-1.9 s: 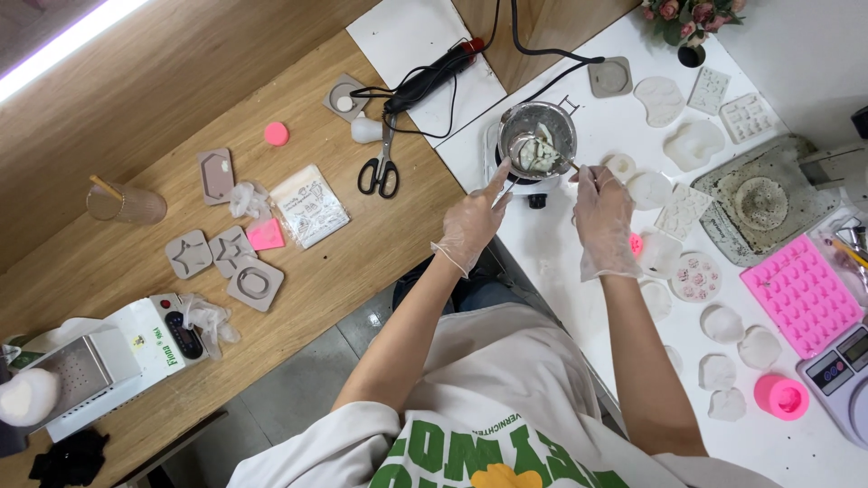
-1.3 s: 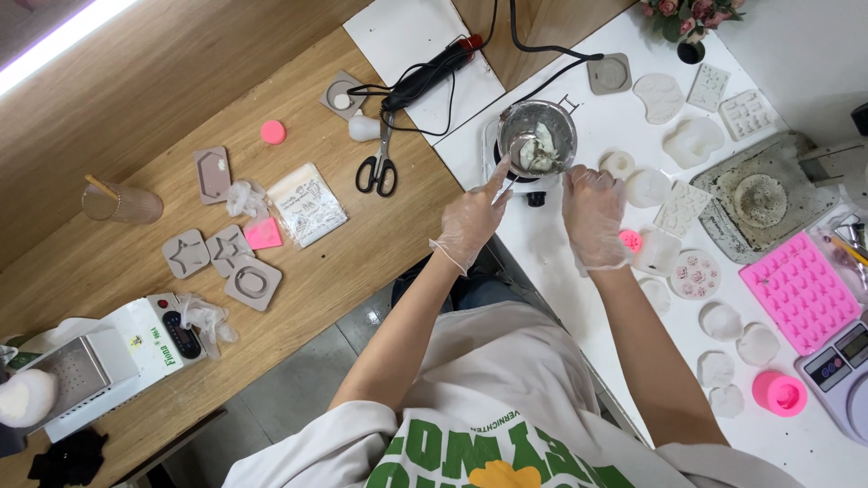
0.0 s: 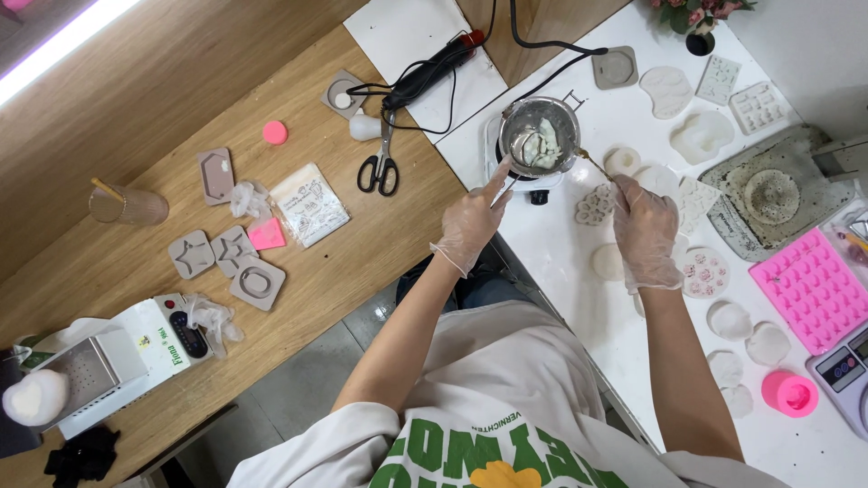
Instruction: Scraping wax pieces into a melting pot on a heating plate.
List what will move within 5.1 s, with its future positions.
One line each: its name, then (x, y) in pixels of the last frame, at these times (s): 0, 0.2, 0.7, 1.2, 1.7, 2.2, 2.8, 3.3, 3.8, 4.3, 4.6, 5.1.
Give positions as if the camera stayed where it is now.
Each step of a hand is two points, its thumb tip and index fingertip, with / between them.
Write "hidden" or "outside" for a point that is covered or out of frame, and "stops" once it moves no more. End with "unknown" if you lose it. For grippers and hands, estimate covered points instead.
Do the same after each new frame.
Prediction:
small gold spoon: (597, 167) (594, 169) (580, 179) (590, 165) (579, 169) (583, 176) (576, 184) (583, 166) (580, 181) (585, 181) (572, 182) (580, 181)
right hand: (620, 197)/(616, 179) (615, 197)/(606, 179) (587, 217)/(588, 189) (601, 205)/(601, 176) (590, 211)/(588, 182) (597, 216)/(594, 189) (578, 220)/(581, 198) (588, 211)/(590, 181) (591, 219)/(590, 194) (592, 216)/(593, 195) (580, 218)/(579, 192) (584, 215)/(586, 194)

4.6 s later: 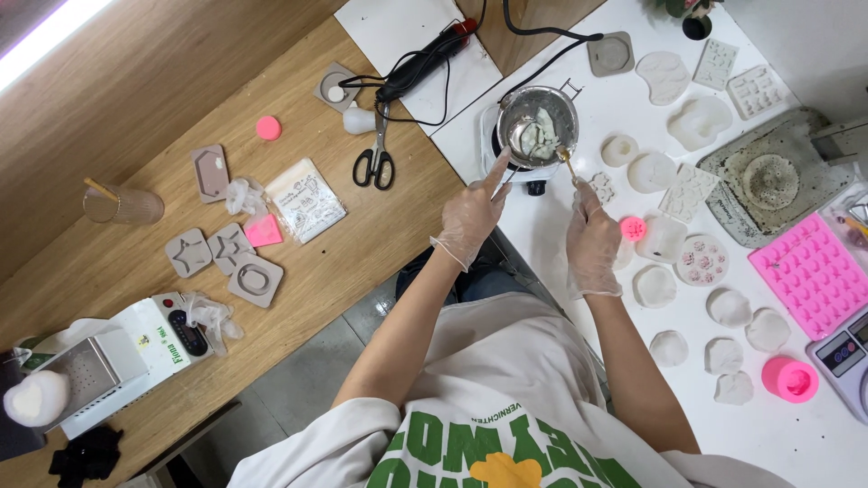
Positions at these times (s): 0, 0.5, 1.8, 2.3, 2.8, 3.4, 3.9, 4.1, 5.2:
small gold spoon: (571, 171) (578, 170) (546, 163) (552, 167) stops
right hand: (579, 207)/(578, 181) (584, 205)/(585, 184) (563, 171)/(573, 158) (578, 171)/(584, 166) (571, 173)/(573, 167) (593, 128)/(601, 115) (595, 138)/(595, 129) (593, 184)/(594, 169) (552, 164)/(591, 141)

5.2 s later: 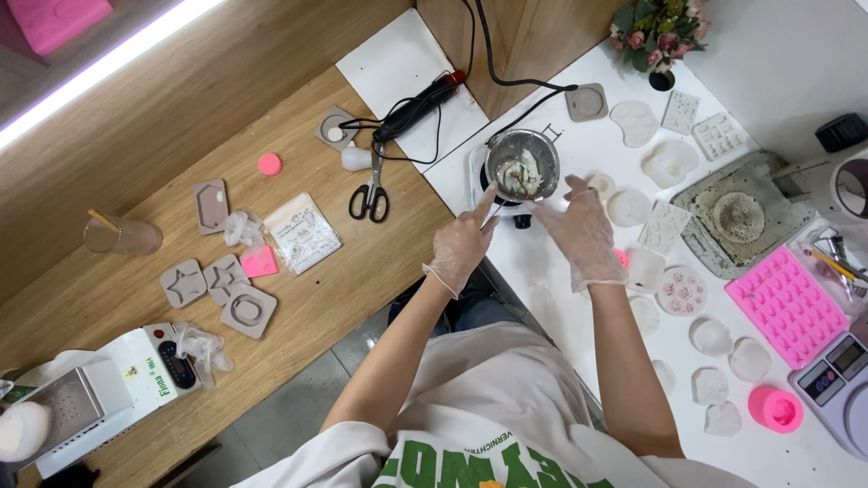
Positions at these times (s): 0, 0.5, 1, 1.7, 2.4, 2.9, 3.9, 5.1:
small gold spoon: (533, 198) (542, 186) (542, 172) (539, 165) (540, 157) (561, 167) (532, 172) (541, 179)
left hand: (499, 222)/(495, 189) (495, 221)/(493, 188) (490, 218)/(477, 178) (489, 216)/(479, 186) (490, 218)/(483, 187) (490, 216)/(481, 186) (495, 220)/(481, 192) (486, 223)/(475, 194)
right hand: (532, 201)/(566, 182) (559, 191)/(565, 187) (564, 174)/(567, 174) (553, 170)/(539, 154) (564, 163)/(545, 146) (574, 177)/(575, 172) (545, 161)/(542, 168) (546, 168)/(550, 177)

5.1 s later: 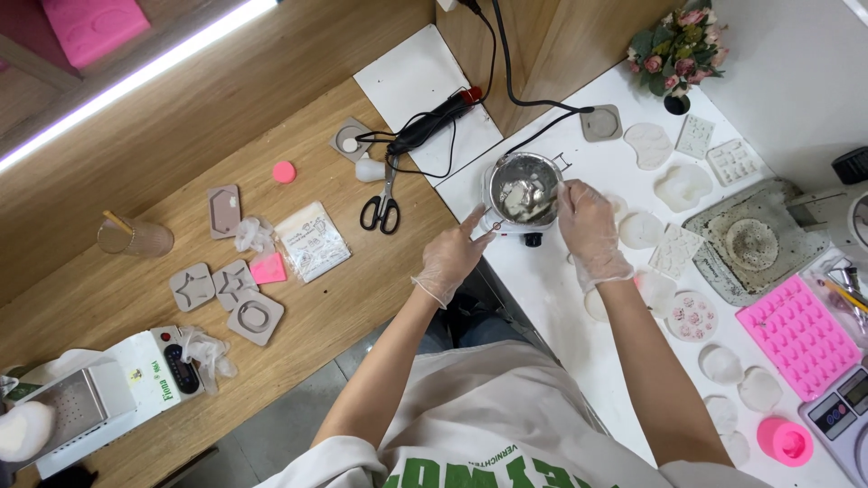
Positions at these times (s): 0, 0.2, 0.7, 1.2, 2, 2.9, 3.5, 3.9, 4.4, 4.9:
small gold spoon: (551, 198) (532, 194) (536, 203) (543, 202) hidden hidden hidden hidden (583, 202) (565, 190)
steel melting pot with handle: (525, 188) (524, 191) (526, 191) (523, 188) hidden hidden hidden hidden (544, 199) (540, 195)
left hand: (495, 239)/(484, 209) (492, 240)/(481, 209) (493, 236)/(481, 199) (485, 233)/(480, 205) (450, 209)/(451, 203) outside (46, 381)/(75, 332) (451, 270)/(438, 223) (493, 237)/(471, 189) (493, 252)/(493, 214)
right hand: (556, 188)/(560, 197) (539, 190)/(540, 195) (548, 195)/(543, 204) (553, 197)/(552, 195) unknown

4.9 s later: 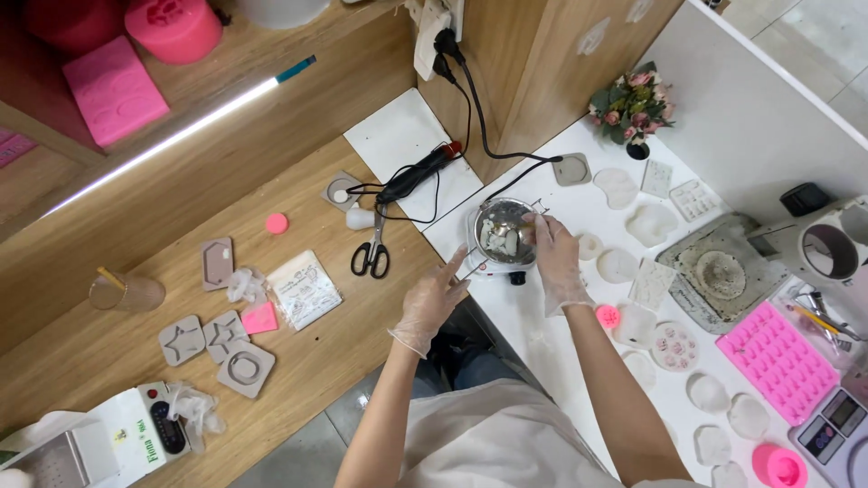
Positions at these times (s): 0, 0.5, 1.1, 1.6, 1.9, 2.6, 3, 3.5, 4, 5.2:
small gold spoon: (529, 225) (522, 235) (520, 233) (524, 231) (522, 233) (516, 236) (520, 244) (523, 241) (524, 254) (512, 248)
right hand: (538, 219)/(527, 221) (530, 229)/(527, 231) (523, 225)/(519, 228) (527, 218)/(524, 224) (526, 224)/(522, 221) (517, 241)/(513, 236) (526, 249)/(521, 247) (549, 235)/(533, 237) (539, 244)/(526, 252) (517, 243)/(515, 254)

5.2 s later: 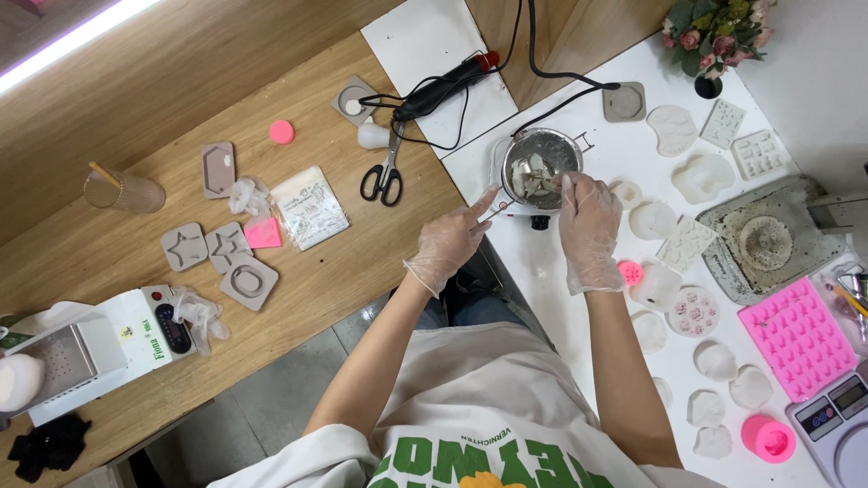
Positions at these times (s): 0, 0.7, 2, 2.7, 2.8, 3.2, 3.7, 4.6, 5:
right hand: (565, 176)/(559, 189) (557, 175)/(559, 187) (561, 171)/(562, 182) (574, 173)/(568, 181) (580, 168)/(570, 177) (575, 171)/(563, 181) (590, 173)/(586, 184) (577, 161)/(581, 170) (574, 171)/(576, 172)

